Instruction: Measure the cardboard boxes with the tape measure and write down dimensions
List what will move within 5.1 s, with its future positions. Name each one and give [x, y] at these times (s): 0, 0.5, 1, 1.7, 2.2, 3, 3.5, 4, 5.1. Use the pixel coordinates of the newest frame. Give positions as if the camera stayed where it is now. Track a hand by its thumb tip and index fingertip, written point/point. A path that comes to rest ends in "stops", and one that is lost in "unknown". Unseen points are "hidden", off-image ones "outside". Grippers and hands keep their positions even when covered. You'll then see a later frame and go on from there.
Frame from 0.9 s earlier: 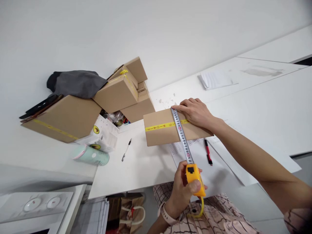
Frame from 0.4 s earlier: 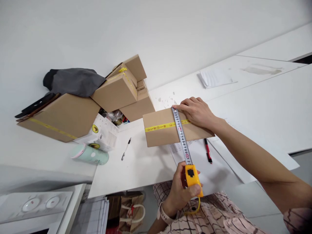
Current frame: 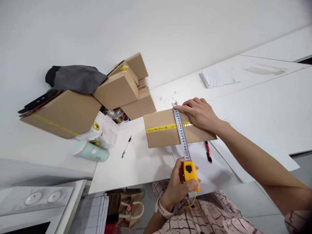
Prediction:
cardboard box with yellow tape stripe: [176, 127] [179, 134] [172, 124] [177, 122] stops
yellow tape measure: [191, 175] [145, 164] [150, 155] [188, 184] [191, 174] [169, 119] stops
red and black pen: [208, 151] [208, 151] [208, 151] [208, 151] [208, 151] [210, 146] [211, 149] [198, 143] [194, 139]
left hand: [199, 183]/[190, 163] [145, 168]/[136, 154] [150, 153]/[144, 147] [196, 197]/[188, 167] [200, 187]/[181, 150] [177, 124]/[170, 114] [174, 126]/[172, 114] [175, 128]/[171, 116] [198, 164]/[194, 151]
right hand: [187, 110]/[175, 107] [196, 120]/[200, 105] [192, 124]/[196, 116] [233, 119]/[219, 112] [200, 155]/[196, 153] [210, 143]/[205, 141] [205, 144]/[204, 151] [188, 142]/[195, 145] [190, 140]/[196, 146]

